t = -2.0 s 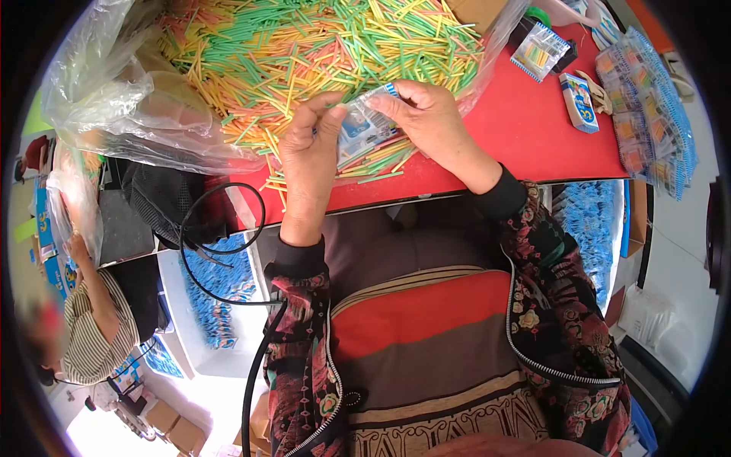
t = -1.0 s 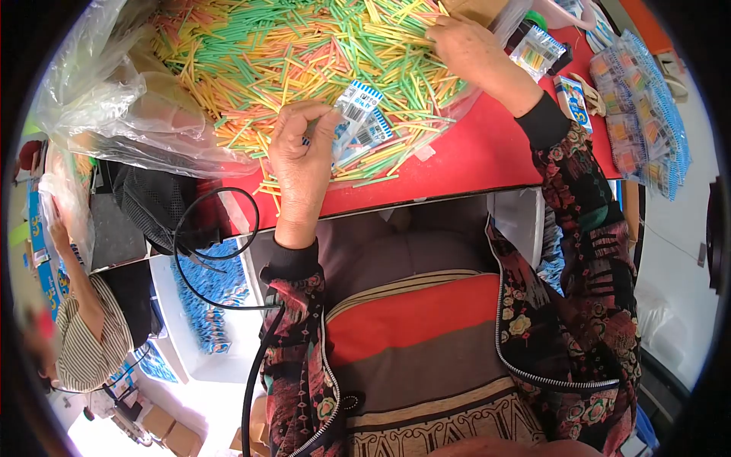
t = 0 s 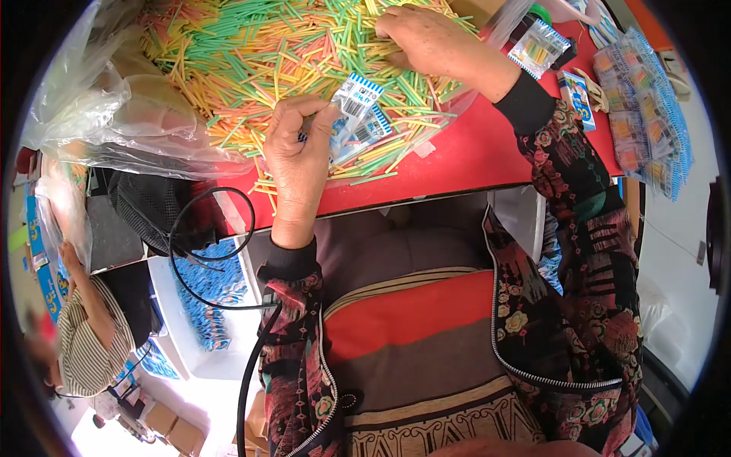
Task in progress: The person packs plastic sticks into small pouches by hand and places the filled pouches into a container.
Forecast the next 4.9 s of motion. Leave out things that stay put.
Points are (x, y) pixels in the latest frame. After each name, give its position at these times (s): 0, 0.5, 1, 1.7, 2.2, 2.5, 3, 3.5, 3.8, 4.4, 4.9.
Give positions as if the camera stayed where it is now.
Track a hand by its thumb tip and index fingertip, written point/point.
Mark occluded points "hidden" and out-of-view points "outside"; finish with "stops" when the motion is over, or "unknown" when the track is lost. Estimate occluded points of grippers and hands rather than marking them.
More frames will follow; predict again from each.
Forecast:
blue and white plastic pouch: (348, 107) (346, 108) (347, 108) (335, 72) (338, 68) (341, 79) (353, 111) (365, 119) (366, 125) (378, 122) (395, 133)
bunch of colored plastic sticks: hidden hidden (394, 15) (382, 30) outside (402, 23) (446, 10) (425, 66) (430, 73) (436, 82) (434, 100)
left hand: (333, 112)/(326, 110) (332, 112)/(325, 110) (330, 112)/(324, 110) (314, 63)/(347, 30) (317, 62)/(326, 53) (318, 88)/(315, 87) (337, 111)/(328, 107) (353, 121)/(341, 114) (355, 123)/(343, 116) (366, 127)/(358, 120) (387, 139)/(388, 134)
right hand: (389, 52)/(387, 31) (387, 54)/(383, 36) (388, 18)/(401, 23) (367, 2)/(357, 18) outside/(373, 4) (387, 20)/(384, 14) (405, 10)/(384, 13) (388, 87)/(379, 85) (398, 94)/(388, 89) (407, 101)/(395, 92) (418, 111)/(410, 98)

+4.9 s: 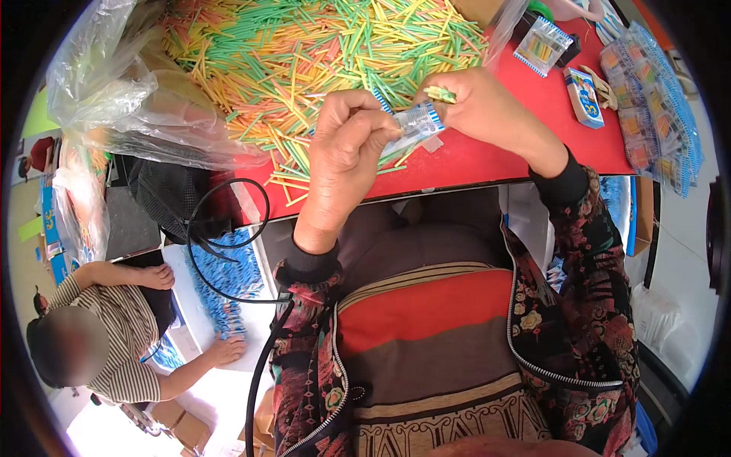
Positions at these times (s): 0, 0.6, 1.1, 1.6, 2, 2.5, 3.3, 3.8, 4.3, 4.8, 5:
blue and white plastic pouch: (402, 126) (385, 118) (381, 120) (382, 122) (376, 119) (381, 101) (363, 79) (365, 80) (407, 97) (539, 47) (542, 47)
bunch of colored plastic sticks: (440, 95) (447, 40) (421, 51) (415, 54) (396, 77) (388, 78) (363, 92) (366, 95) (405, 112) hidden hidden
left hand: (394, 131)/(393, 123) (368, 122)/(359, 116) (362, 118)/(357, 115) (362, 116)/(360, 115) (360, 116)/(355, 112) (370, 96)/(359, 89) (352, 96)/(343, 81) (343, 90)/(338, 84) (383, 110)/(383, 100) (324, 127)/(324, 116) (317, 136)/(314, 127)
right hand: (425, 106)/(417, 93) outside (428, 6)/(385, 39) (427, 10)/(386, 42) (382, 56)/(356, 77) (376, 61)/(359, 52) (362, 67)/(345, 37) (373, 78)/(368, 66) (423, 99)/(415, 87) (543, 54)/(545, 51) (542, 48)/(554, 45)

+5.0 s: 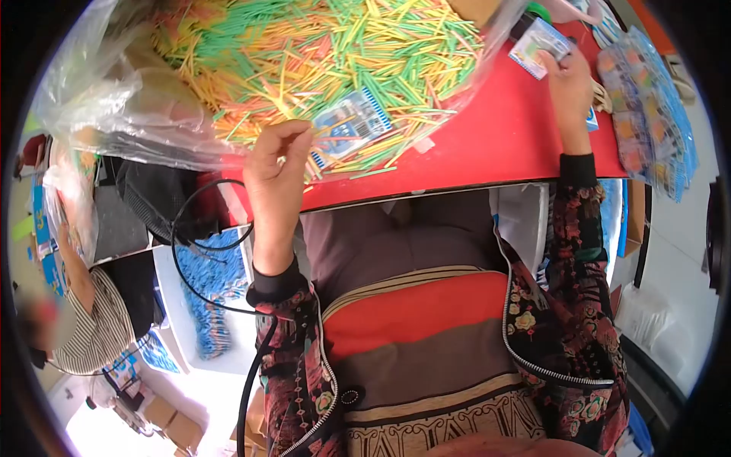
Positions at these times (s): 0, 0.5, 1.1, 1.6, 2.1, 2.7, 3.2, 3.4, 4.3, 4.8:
blue and white plastic pouch: (346, 126) (343, 116) (333, 102) (365, 94) (373, 87) (360, 97) (303, 91) (307, 88) (303, 87) (329, 35)
bunch of colored plastic sticks: hidden hidden hidden hidden hidden hidden hidden hidden (365, 16) (374, 30)
left hand: (307, 135)/(305, 126) (346, 132)/(340, 117) (338, 125)/(323, 102) (361, 93)/(335, 61) (356, 85)/(351, 70) (360, 107)/(353, 102) (303, 98)/(301, 100) (306, 96)/(304, 98) (301, 95)/(300, 97) (319, 54)/(321, 58)
right hand: (540, 49)/(551, 46) (374, 115)/(360, 98) (381, 93)/(376, 86) (405, 79)/(406, 57) (384, 76)/(403, 89) (370, 82)/(393, 93) (374, 55)/(379, 41) (373, 54)/(375, 44) (377, 28)/(381, 37) (374, 43)/(377, 54)

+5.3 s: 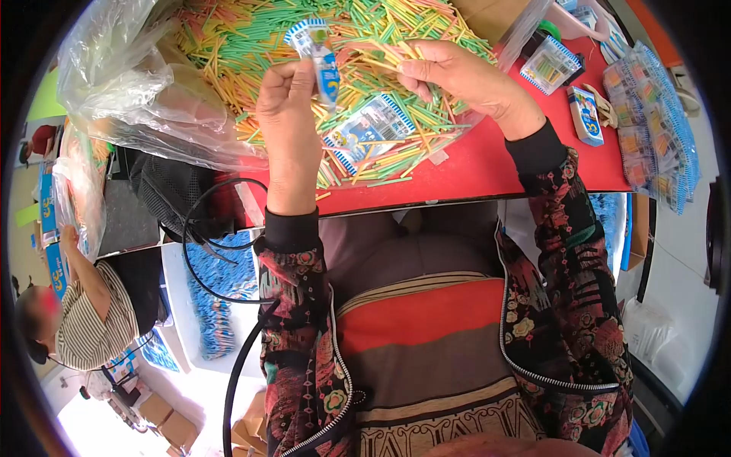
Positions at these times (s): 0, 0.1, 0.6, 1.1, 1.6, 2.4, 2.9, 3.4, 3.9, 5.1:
blue and white plastic pouch: (319, 59) (333, 61) (345, 65) (342, 66) (367, 104) (372, 100) (362, 104) (334, 94) (368, 93) (337, 108)
bunch of colored plastic sticks: (388, 57) (387, 58) (385, 66) (409, 50) (429, 110) (397, 53) (388, 54) (412, 72) hidden (416, 44)
left hand: (312, 66)/(316, 69) (316, 65)/(321, 67) (336, 65)/(339, 69) (323, 69)/(329, 68) (352, 105)/(360, 104) (351, 98)/(373, 66) (337, 102)/(359, 71) (312, 81)/(340, 51) (345, 84)/(355, 84) (328, 116)/(321, 112)
right hand: (398, 68)/(404, 83) (396, 65)/(391, 78) (382, 83)/(381, 87) (395, 54)/(396, 62) (426, 121)/(441, 105) (394, 44)/(381, 48) (370, 63)/(358, 53) (407, 59)/(387, 74) (388, 72)/(386, 74) (385, 60)/(381, 59)

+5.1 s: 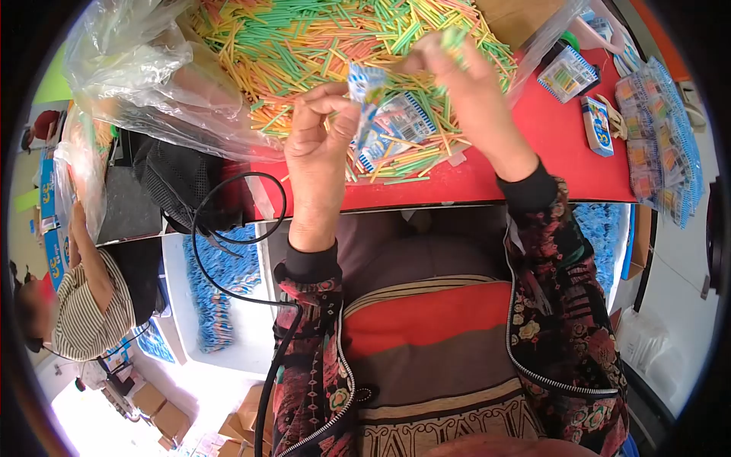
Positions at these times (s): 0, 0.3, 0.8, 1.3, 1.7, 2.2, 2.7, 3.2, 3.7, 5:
blue and white plastic pouch: (364, 103) (384, 116) (407, 128) (413, 122) (412, 126) (413, 135) (420, 123) (422, 127) (420, 118) (398, 100)
bunch of colored plastic sticks: (450, 46) (476, 53) (442, 99) (502, 77) (481, 85) (481, 103) (477, 91) (471, 92) (458, 73) (396, 116)
left hand: (354, 111)/(348, 106) (384, 122)/(368, 116) (397, 129)/(394, 126) (404, 132)/(394, 124) (414, 132)/(405, 124) (406, 128)/(399, 125) (415, 129)/(404, 123) (417, 127)/(407, 122) (396, 111)/(398, 108) (365, 83)/(375, 84)
right hand: (419, 59)/(413, 57) (439, 55)/(421, 53) (432, 116)/(422, 99) (529, 25)/(493, 54) (517, 43)/(459, 69) (491, 76)/(440, 102) (481, 55)/(443, 98) (457, 65)/(419, 98) (440, 48)/(404, 71) (409, 102)/(403, 58)

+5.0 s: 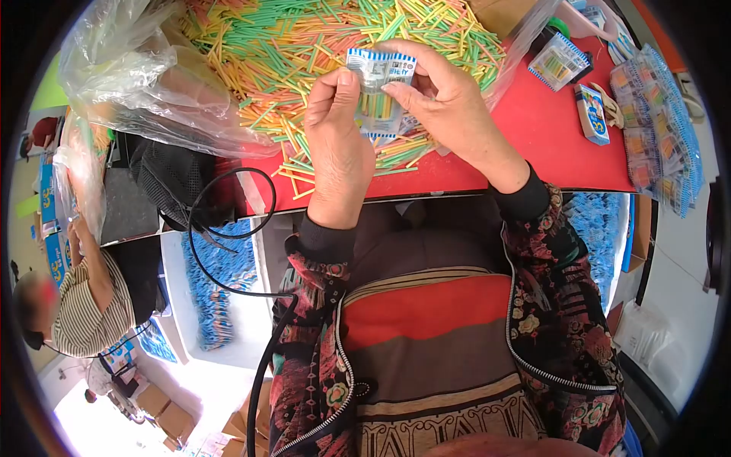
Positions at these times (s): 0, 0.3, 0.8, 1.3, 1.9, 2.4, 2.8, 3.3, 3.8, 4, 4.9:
blue and white plastic pouch: (380, 91) (386, 85) (509, 89) (553, 63) stops
blue and white plastic pouch: hidden (398, 120) (398, 120) (398, 120) (375, 117) (393, 113) (395, 113) (383, 89) (390, 76) (398, 53) (395, 113)
bunch of colored plastic sticks: (378, 106) (383, 100) (504, 100) hidden hidden hidden hidden hidden hidden hidden hidden
left hand: (345, 76)/(356, 76) (374, 88)/(371, 80) (413, 112)/(406, 83) (343, 120)/(341, 107) (359, 121)/(352, 114) (384, 117)/(376, 107) (382, 115)/(375, 112) (380, 89)/(334, 51) (389, 86)/(356, 41) (388, 72)/(353, 34) (387, 114)/(386, 103)
right hand: (391, 93)/(383, 49) (397, 83)/(393, 47) (530, 90)/(524, 78) (557, 64)/(571, 56) (387, 120)/(388, 111) (418, 103)/(414, 93) (412, 108)/(408, 104) (418, 75)/(410, 63) (426, 72)/(425, 62) (436, 67)/(437, 51) (419, 111)/(423, 116)

